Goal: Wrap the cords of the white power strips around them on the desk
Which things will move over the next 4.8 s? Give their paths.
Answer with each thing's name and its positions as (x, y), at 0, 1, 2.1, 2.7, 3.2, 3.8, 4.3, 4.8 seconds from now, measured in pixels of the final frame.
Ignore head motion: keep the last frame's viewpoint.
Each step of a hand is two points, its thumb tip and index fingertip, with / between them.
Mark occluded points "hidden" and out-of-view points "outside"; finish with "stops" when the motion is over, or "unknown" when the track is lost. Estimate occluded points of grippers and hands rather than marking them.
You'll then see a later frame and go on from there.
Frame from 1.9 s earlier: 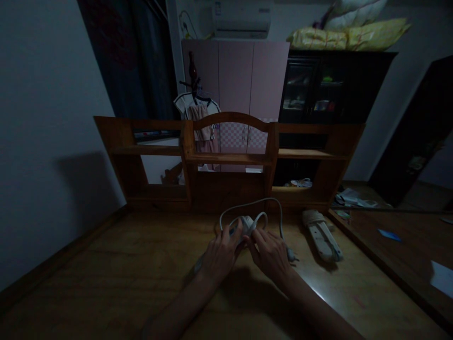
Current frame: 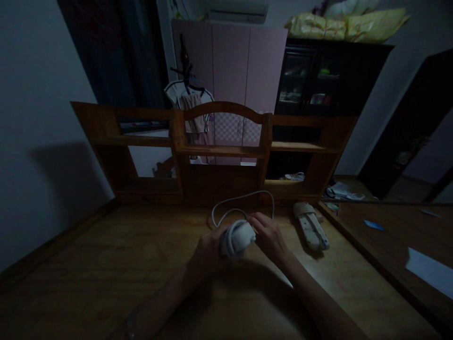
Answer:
white power strip with cord: (232, 242) (223, 217) (240, 260) (244, 255) (232, 230) (234, 232) (235, 224) (236, 223)
left hand: (237, 252)/(231, 226) (229, 223)/(218, 201) (251, 272)/(256, 252) (246, 267)/(246, 243) (238, 241)/(230, 221) (239, 243)/(233, 223) (242, 239)/(228, 214) (241, 237)/(226, 209)
right hand: (249, 225)/(247, 226) (240, 238)/(236, 232) (248, 230)/(257, 243) (247, 221)/(253, 238) (244, 237)/(240, 229) (243, 235)/(244, 222) (248, 227)/(248, 216) (246, 226)/(244, 219)

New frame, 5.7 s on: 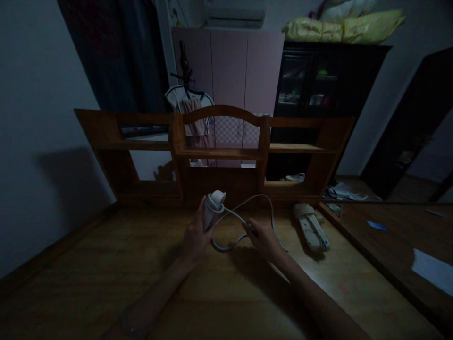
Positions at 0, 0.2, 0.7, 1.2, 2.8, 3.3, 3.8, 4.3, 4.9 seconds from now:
white power strip with cord: (212, 211) (206, 210) (219, 224) (227, 238) (238, 246) (220, 219) (202, 211) (216, 218) (229, 243)
left hand: (217, 221)/(205, 200) (211, 217)/(199, 197) (215, 230)/(222, 208) (225, 239)/(242, 225) (227, 247)/(240, 240) (222, 227)/(210, 208) (211, 215)/(196, 203) (215, 226)/(215, 205) (235, 251)/(240, 227)
right hand: (245, 228)/(243, 229) (239, 235)/(238, 235) (239, 248)/(238, 250) (248, 235)/(246, 235) (248, 228)/(245, 237) (237, 230)/(235, 225) (234, 237)/(228, 228) (233, 244)/(230, 242) (245, 231)/(251, 239)

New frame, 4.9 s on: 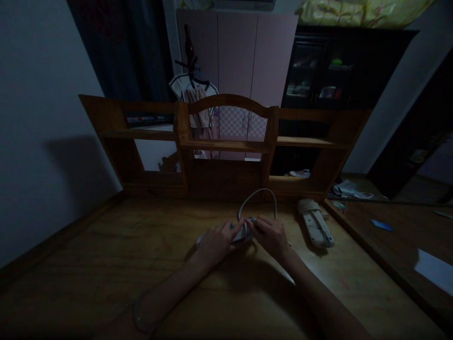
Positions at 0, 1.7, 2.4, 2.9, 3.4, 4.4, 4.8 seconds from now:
white power strip with cord: (232, 234) (235, 230) (211, 202) (224, 211) (233, 224) (246, 252) (248, 257)
left hand: (238, 242)/(243, 219) (237, 239)/(232, 213) (220, 210)/(206, 194) (230, 220)/(220, 196) (243, 249)/(237, 207) (247, 258)/(249, 241) (246, 254)/(255, 249)

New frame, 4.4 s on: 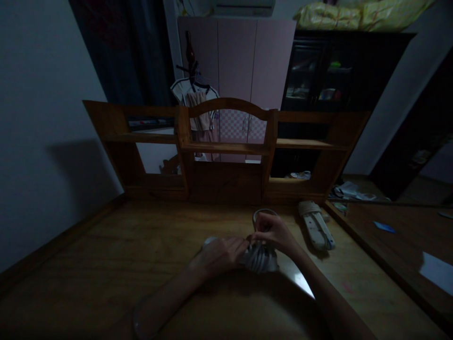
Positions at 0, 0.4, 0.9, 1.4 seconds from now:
white power strip with cord: (246, 255) (248, 260) (246, 260) (250, 265)
left hand: (247, 261)/(250, 243) (246, 257)/(255, 252) (244, 256)/(260, 252) (246, 259)/(260, 253)
right hand: (250, 236)/(261, 233) (248, 231)/(256, 234) (246, 231)/(251, 244) (243, 233)/(259, 245)

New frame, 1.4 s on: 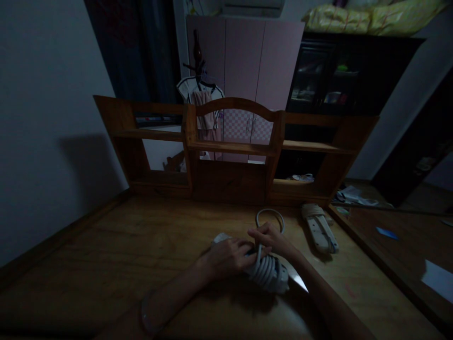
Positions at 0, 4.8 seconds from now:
white power strip with cord: (255, 264) (241, 250)
left hand: (250, 258)/(265, 253) (245, 264)/(256, 234)

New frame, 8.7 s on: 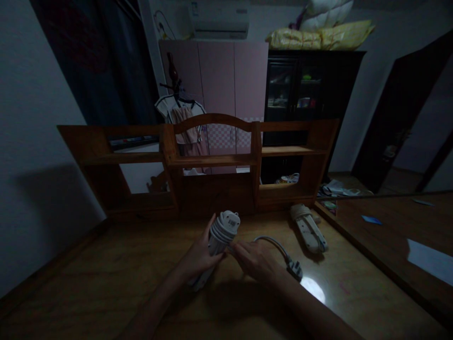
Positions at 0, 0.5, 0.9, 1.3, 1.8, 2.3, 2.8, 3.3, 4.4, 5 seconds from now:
white power strip with cord: (215, 246) (217, 242) (207, 234) (211, 241) (231, 262) (240, 288) (198, 229) (205, 225) (244, 274) (252, 281)
left hand: (226, 250)/(214, 214) (209, 249)/(227, 221) (203, 241)/(214, 215) (207, 244)/(218, 219) (232, 260)/(238, 252) (231, 281)/(242, 271) (210, 233)/(198, 224) (212, 233)/(202, 225) (239, 268)/(245, 263) (237, 280)/(248, 274)
right hand: (234, 253)/(234, 254) (232, 258)/(232, 261) (236, 256)/(231, 254) (236, 258)/(226, 256) (238, 264)/(241, 250) (250, 266)/(246, 261) (241, 234)/(239, 243) (234, 254)/(230, 249) (241, 241)/(254, 253) (236, 245)/(245, 259)

